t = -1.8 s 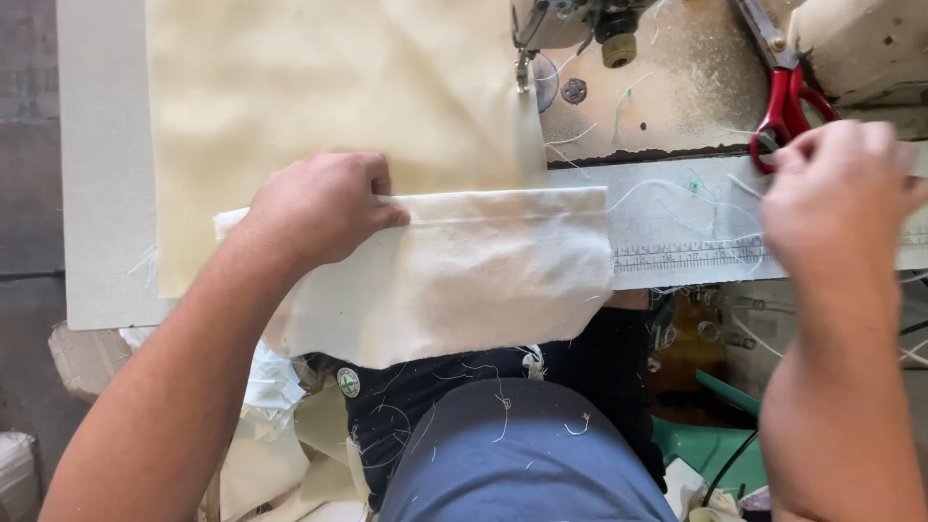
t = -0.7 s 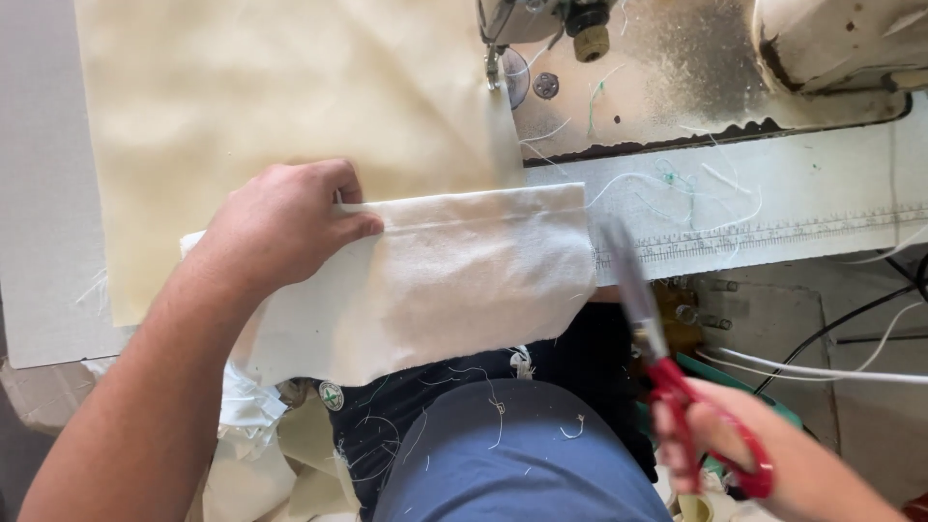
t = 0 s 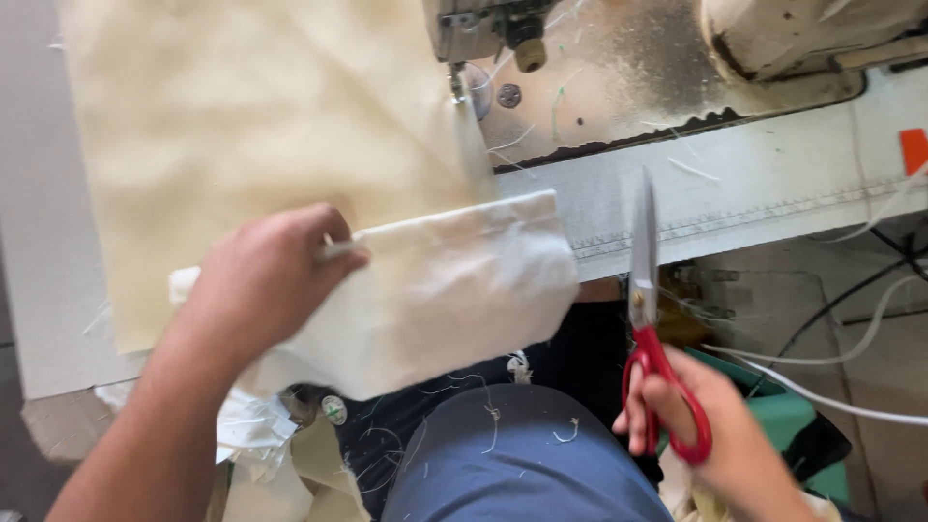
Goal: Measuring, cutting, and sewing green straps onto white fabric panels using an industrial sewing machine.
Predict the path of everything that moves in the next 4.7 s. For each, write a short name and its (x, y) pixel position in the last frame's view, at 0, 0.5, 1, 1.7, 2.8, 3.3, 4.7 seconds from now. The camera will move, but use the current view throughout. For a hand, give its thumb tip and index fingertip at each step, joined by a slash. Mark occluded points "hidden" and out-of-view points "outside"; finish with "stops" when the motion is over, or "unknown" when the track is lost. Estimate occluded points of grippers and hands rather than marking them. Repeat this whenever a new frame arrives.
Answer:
red-handled scissors: (645, 331) (663, 93) (671, 86) stops
white hemmed fabric piece: (389, 297) (266, 231) (295, 241) (327, 220) (305, 218) (294, 197) (306, 218)
left hand: (369, 257)/(343, 259) (216, 154)/(192, 164) (210, 190)/(193, 191) (130, 209)/(111, 194) (131, 221)/(84, 175) (115, 213)/(55, 155) (148, 240)/(88, 170)
right hand: (646, 373)/(629, 399) (647, 161)/(674, 149) (400, 182)/(419, 153) (530, 214)/(526, 192) (495, 288)/(487, 265) (506, 225)/(504, 216) (546, 235)/(502, 250)

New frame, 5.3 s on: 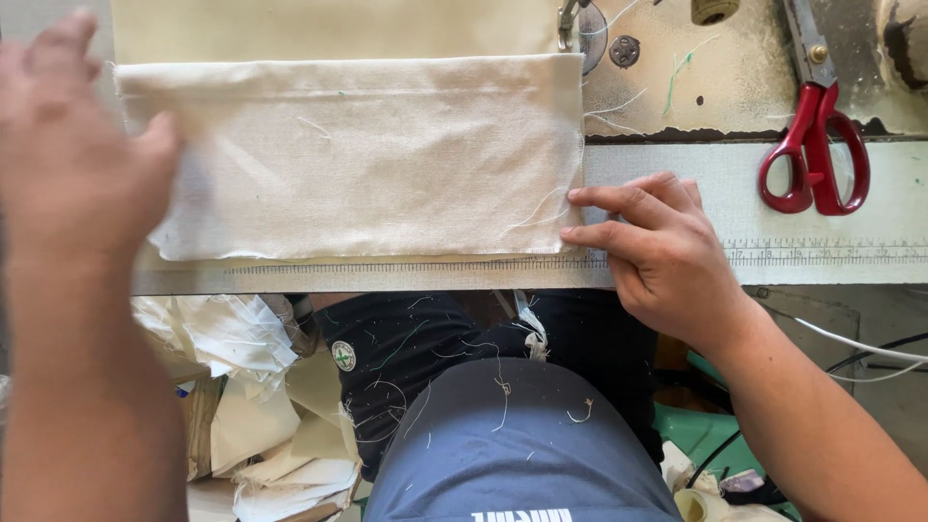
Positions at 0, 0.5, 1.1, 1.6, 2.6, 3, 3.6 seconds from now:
white hemmed fabric piece: (355, 160) (354, 159) (361, 148) (350, 130) (337, 113) (342, 112) (338, 82)
cream fabric panel with green strap: (341, 29) (341, 29) outside outside outside outside outside
left hand: (157, 115)/(85, 19) (538, 54)/(530, 58) (545, 103)/(559, 53) (554, 127)/(553, 63) (552, 181)/(546, 65) (539, 165)/(527, 137) (543, 175)/(538, 78)
right hand: (613, 229)/(566, 243) (606, 236)/(568, 242) (582, 214)/(569, 209) (557, 207)/(557, 205) outside outside (893, 143)/(925, 198)

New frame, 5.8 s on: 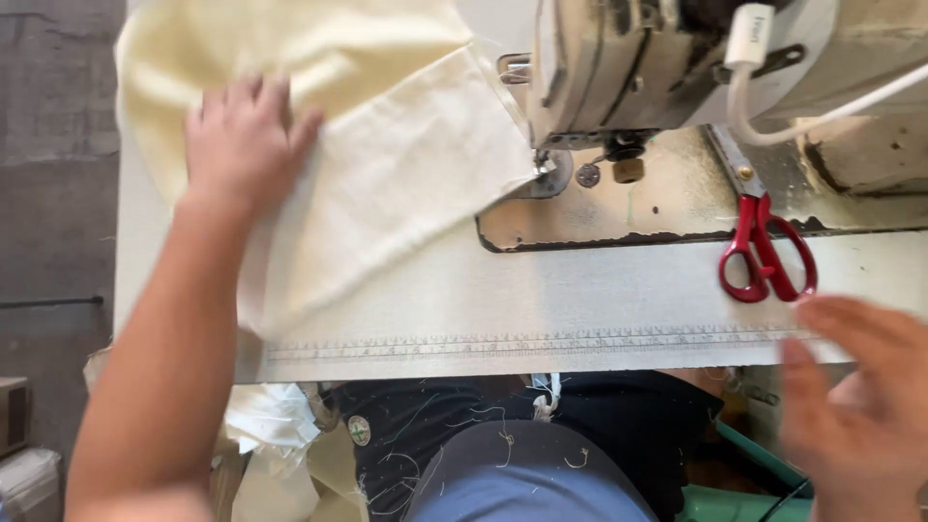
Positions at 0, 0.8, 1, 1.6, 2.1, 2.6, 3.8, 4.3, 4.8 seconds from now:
white hemmed fabric piece: (384, 181) (474, 302) (471, 300) (473, 305) (477, 305) (471, 304) (478, 300) (478, 272) (482, 271)
cream fabric panel with green strap: (297, 73) (333, 275) (331, 274) (311, 274) (313, 256) (310, 257) (314, 256) (321, 240) (326, 248)
left hand: (321, 118)/(287, 91) (217, 267)/(187, 292) (226, 286)/(186, 255) (209, 290)/(181, 257) (432, 352)/(399, 340) (405, 351)/(372, 270) (542, 252)/(533, 194) (548, 234)/(536, 165) (152, 206)/(133, 180)
right hand: (810, 343)/(818, 312) (484, 425)/(473, 405) (503, 417)/(483, 404) (533, 420)/(507, 404) (544, 416)/(515, 391) (530, 411)/(513, 392) (550, 402)/(551, 387) (540, 336)/(545, 283) (597, 366)/(585, 332)

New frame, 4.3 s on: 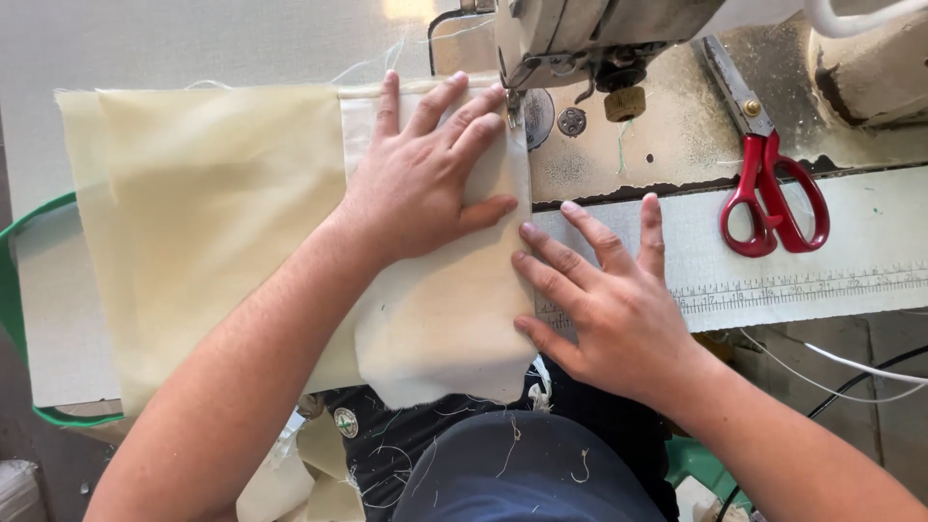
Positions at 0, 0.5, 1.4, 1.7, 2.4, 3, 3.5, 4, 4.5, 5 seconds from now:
white hemmed fabric piece: (438, 254) (439, 253) (460, 261) (452, 256) (451, 246) (445, 253) (442, 219) (434, 184) (444, 172) (452, 170)
cream fabric panel with green strap: (261, 225) (269, 234) (289, 268) (273, 250) (267, 240) (270, 230) (263, 214) (261, 189) (267, 187) (262, 193)
left hand: (517, 203)/(499, 121) (37, 199)/(3, 168) (115, 341)/(46, 323) (419, 345)/(387, 250) (450, 315)/(413, 212) (520, 284)/(508, 178) (514, 232)/(505, 127) (516, 218)/(499, 124) (538, 327)/(515, 253) (489, 300)/(481, 303)
right hand: (514, 322)/(516, 260) (578, 355)/(563, 317) (537, 405)/(522, 390) (535, 403)/(520, 389) (531, 407)/(521, 396) (552, 359)/(553, 322) (523, 304)/(526, 259) (520, 266)/(517, 216) (594, 252)/(592, 225) (582, 277)/(584, 267)

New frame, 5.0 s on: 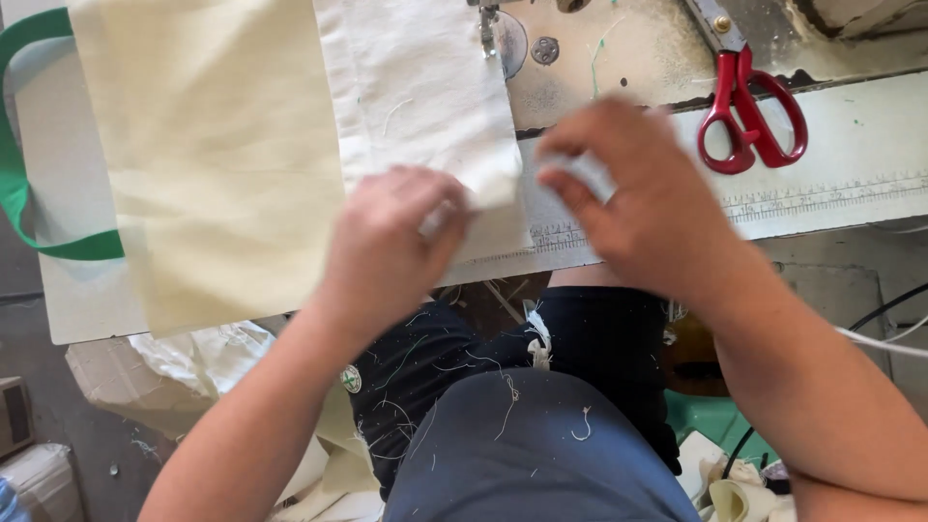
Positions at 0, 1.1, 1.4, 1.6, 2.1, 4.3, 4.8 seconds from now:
white hemmed fabric piece: (423, 87) (425, 102) (416, 100) (419, 95) (414, 89) outside outside
cream fabric panel with green strap: (246, 123) (262, 131) (254, 133) (258, 135) (256, 129) outside outside
left hand: (462, 206)/(454, 208) (505, 252)/(479, 250) (506, 215)/(493, 167) (512, 234)/(498, 148) (509, 245)/(495, 155) (479, 42)/outside (483, 36)/outside
right hand: (550, 175)/(552, 165) (550, 239)/(526, 213) (533, 249)/(515, 234) (556, 241)/(530, 221) (547, 254)/(526, 237) unknown

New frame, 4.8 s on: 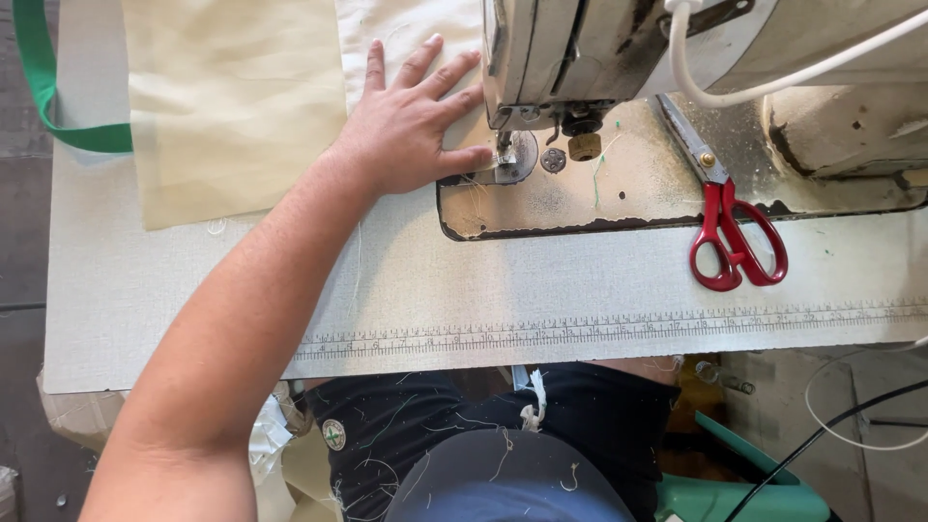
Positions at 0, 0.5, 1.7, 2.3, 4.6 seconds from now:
white hemmed fabric piece: (410, 36) (328, 153) (337, 242) (337, 203) (198, 107)
cream fabric panel with green strap: (249, 80) (229, 272) (351, 362) (343, 331) (275, 240)
left hand: (495, 153)/(487, 86) (304, 299)/(247, 254) (512, 286)/(493, 195) (507, 254)/(494, 162) (421, 159)/(369, 74)

